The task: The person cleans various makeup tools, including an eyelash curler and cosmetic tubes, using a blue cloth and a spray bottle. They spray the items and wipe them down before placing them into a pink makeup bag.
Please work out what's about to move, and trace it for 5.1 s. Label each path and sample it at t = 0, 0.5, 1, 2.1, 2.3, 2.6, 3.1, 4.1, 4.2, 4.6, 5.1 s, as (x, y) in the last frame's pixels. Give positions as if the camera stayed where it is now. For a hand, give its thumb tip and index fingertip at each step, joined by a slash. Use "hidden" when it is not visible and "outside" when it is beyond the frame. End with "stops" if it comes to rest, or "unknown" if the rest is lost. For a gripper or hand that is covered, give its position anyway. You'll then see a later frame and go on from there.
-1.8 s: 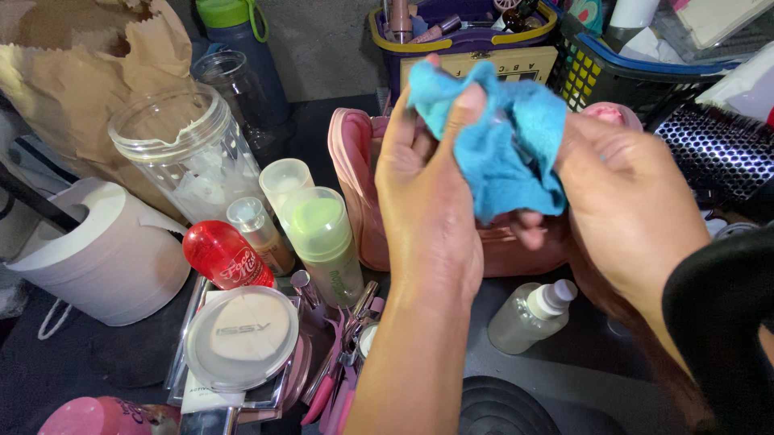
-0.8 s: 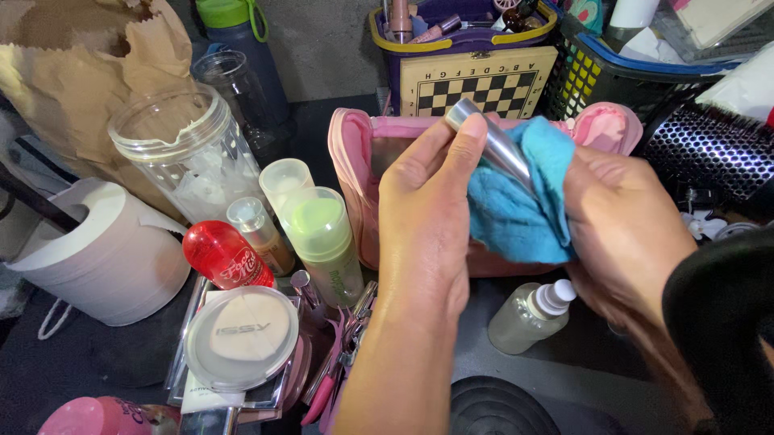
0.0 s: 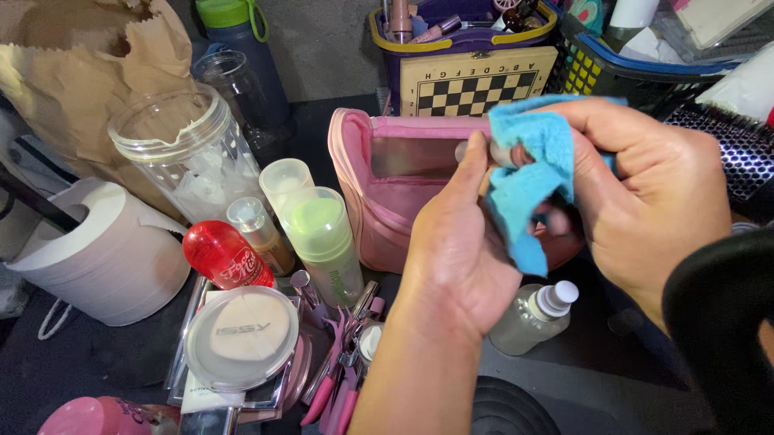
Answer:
blue cleaning cloth: (532, 169) (568, 127) (559, 181) (599, 140) (569, 128) (501, 171) (544, 219) (549, 127) (574, 133) (499, 121) (506, 164)
silver lipstick tube: (498, 153) (522, 147) (533, 157) (511, 123) (507, 116) (443, 105) (424, 108) hidden hidden hidden (442, 113)
left hand: (466, 136)/(526, 148) (495, 122)/(514, 105) (521, 116)/(503, 169) (550, 105)/(557, 109) (501, 105)/(509, 79) (439, 95)/(469, 78) (434, 99)/(432, 74) (538, 130)/(546, 142) (541, 138)/(545, 147) (475, 132)/(502, 118) (456, 123)/(454, 100)
right hand: (552, 136)/(525, 124) (583, 112)/(552, 79) (592, 120)/(534, 112) (649, 68)/(594, 65) (599, 111)/(548, 80) (507, 216)/(483, 145) (596, 176)/(569, 140) (576, 96)/(531, 98) (577, 85)/(543, 97) (522, 171)/(507, 113) (522, 207)/(505, 153)

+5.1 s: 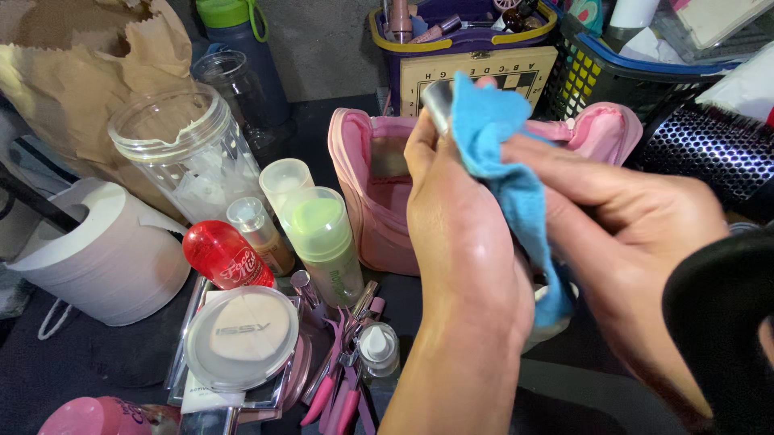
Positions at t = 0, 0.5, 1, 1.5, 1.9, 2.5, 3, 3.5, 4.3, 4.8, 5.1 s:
blue cleaning cloth: (505, 163) (582, 188) (527, 217) (559, 266) (561, 217) (598, 175) (537, 134) (568, 182) (620, 125) (571, 160) (523, 225)
silver lipstick tube: (441, 111) (456, 154) (462, 118) (515, 127) (497, 159) (495, 161) hidden hidden (481, 162) (341, 282) (378, 285)
left hand: (456, 122)/(453, 99) (461, 129)/(432, 109) (468, 124)/(454, 92) (550, 137)/(494, 92) (491, 136)/(458, 110) (477, 132)/(477, 127) (562, 168)/(549, 176) (550, 174)/(549, 181) (486, 163)/(483, 146) (334, 321)/(351, 256) (350, 339)/(365, 293)
right hand: (522, 206)/(505, 152) (647, 159)/(646, 138) (530, 224)/(540, 176) (551, 204)/(527, 193) (573, 212)/(566, 174) (658, 129)/(623, 122) (572, 115)/(529, 105) (590, 127)/(523, 135) (663, 52)/(609, 45) (579, 101)/(553, 118) (479, 217)/(468, 216)

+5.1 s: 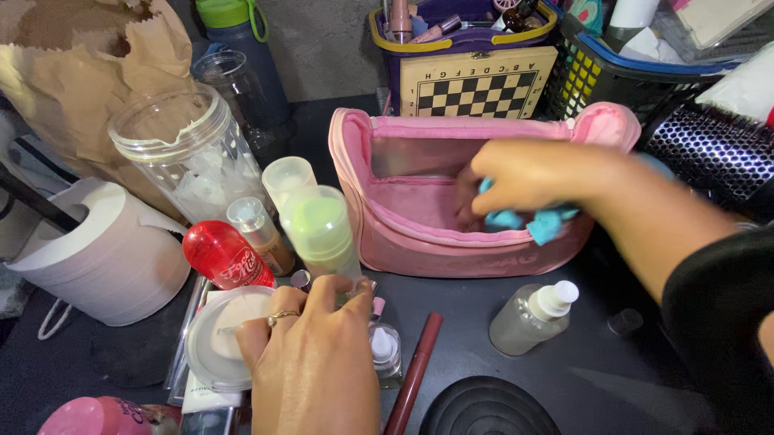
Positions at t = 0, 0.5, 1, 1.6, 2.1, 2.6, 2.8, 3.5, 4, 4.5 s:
blue cleaning cloth: (526, 221) (516, 215) (569, 215) (626, 354) (587, 366) (613, 202) (597, 184) (588, 238) (545, 350) (617, 300)
silver lipstick tube: (384, 280) (468, 287) stops
rose-gold makeup pen: hidden (432, 184) (494, 111) (487, 147) (443, 145) (463, 137) (459, 130) (461, 133) (456, 148) (455, 156)
clear spray bottle with white nozzle: (530, 319) (530, 319) (530, 319) (530, 319) (569, 287) (576, 188) (559, 175) (552, 200) (530, 304) (556, 328)
left hand: (354, 335)/(368, 289) (344, 306)/(361, 228) (497, 73)/(514, 77) (475, 114)/(496, 111) (421, 98)/(452, 89) (435, 112)/(447, 67) (440, 113)/(446, 63) (442, 114)/(452, 68) (432, 125)/(461, 94) (439, 127)/(460, 102)
right hand: (482, 213)/(471, 213) (458, 202)/(455, 189) (519, 109)/(483, 115) (589, 366)/(562, 261) (550, 296)/(577, 223) (519, 197)/(548, 50) (505, 187)/(522, 47) (505, 200)/(505, 85) (493, 324)/(528, 255) (602, 267)/(624, 185)

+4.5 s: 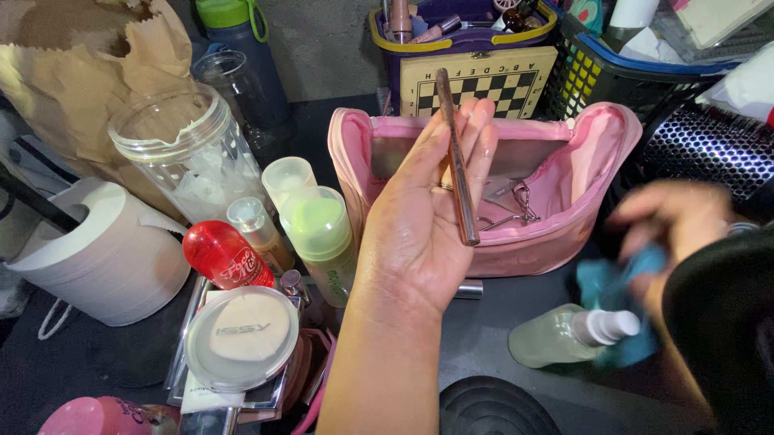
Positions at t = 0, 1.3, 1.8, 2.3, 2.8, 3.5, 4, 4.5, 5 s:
blue cleaning cloth: (619, 302) (511, 112) (498, 117) (517, 156) (513, 73) (503, 93) (558, 82) (568, 112) (543, 122)
rose-gold makeup pen: (457, 157) (462, 106) (461, 93) (400, 47) hidden hidden (513, 92) (538, 118) (526, 61)
left hand: (441, 128)/(462, 102) (453, 135)/(472, 105) (449, 108)/(486, 102) (425, 65)/(436, 54) (482, 130)/(486, 126) (474, 144)/(459, 126) (465, 160)/(465, 136) (517, 133)/(538, 117) (489, 125)/(497, 127)
right hand: (605, 268)/(626, 187) (545, 46)/(529, 38) (549, 81)/(524, 83) (549, 107)/(499, 116) (497, 88)/(484, 67) (484, 88)/(469, 114) (576, 31)/(550, 26) (542, 63)/(508, 79) (526, 77)/(521, 70)

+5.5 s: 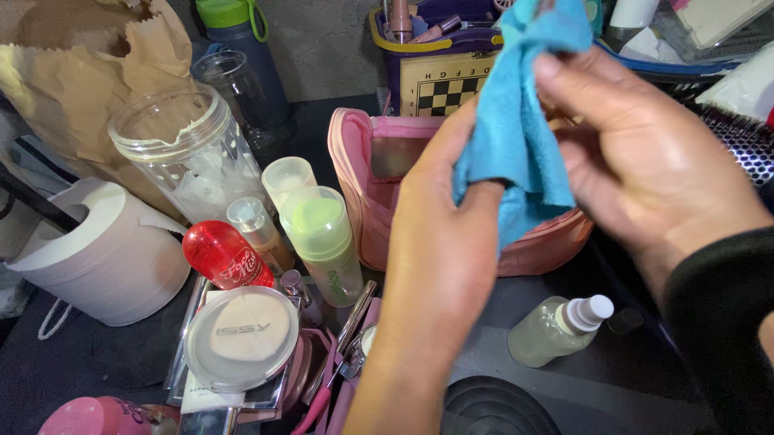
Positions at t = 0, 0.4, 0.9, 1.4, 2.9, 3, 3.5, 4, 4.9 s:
blue cleaning cloth: (518, 127) (526, 115) (517, 121) (474, 122) (565, 178) (585, 158) (549, 177) (564, 183) (526, 108)
rose-gold makeup pen: (538, 36) (553, 13) (515, 43) (483, 67) (425, 107) (429, 107) (438, 108) (468, 125) (531, 141)
left hand: (499, 171)/(489, 94) (493, 170)/(492, 111) (505, 177)/(491, 111) (489, 169)/(508, 140) (355, 75)/(365, 65) (358, 77)/(368, 63) (446, 84)/(404, 56) (436, 120)/(428, 83) (533, 162)/(539, 126)
right hand: (555, 64)/(536, 51) (555, 47)/(528, 40) (537, 39)/(506, 53) (484, 121)/(451, 117) (594, 136)/(560, 141) (630, 113)/(586, 122) (545, 140)/(526, 108) (580, 150)/(559, 122) (556, 48)/(522, 72)

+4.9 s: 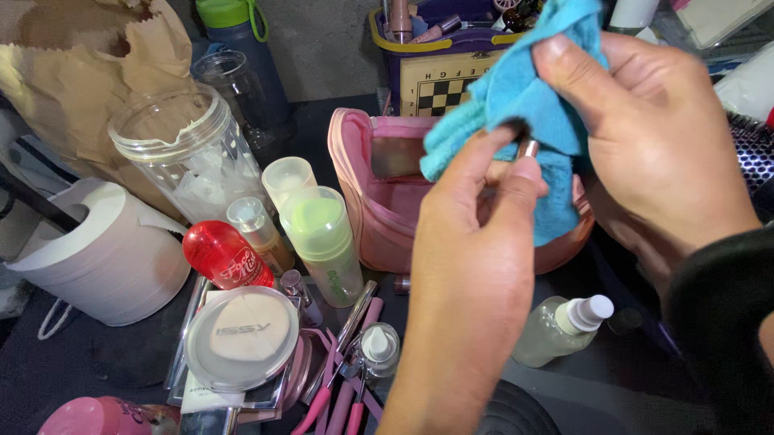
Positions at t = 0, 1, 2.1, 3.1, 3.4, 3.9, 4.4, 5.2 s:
blue cleaning cloth: (526, 109) (476, 122) (573, 192) (556, 288) (539, 222) (598, 126) (602, 103) (612, 163)
rose-gold makeup pen: (531, 143) (478, 209) (458, 197) (431, 131) (449, 141) (389, 143) (364, 294) (369, 295)
left hand: (533, 163)/(539, 127) (450, 148)/(460, 102) (404, 133)/(433, 120) (433, 120)/(374, 67) (439, 115)/(420, 73) (420, 175)/(389, 102) (357, 312)/(359, 283) (366, 309)/(374, 286)
right hand: (556, 49)/(522, 74) (501, 165)/(469, 177) (585, 177)/(565, 157) (548, 236)/(546, 236) (557, 238)/(554, 193) (636, 98)/(615, 69) (618, 37)/(602, 55) (522, 192)/(539, 188)

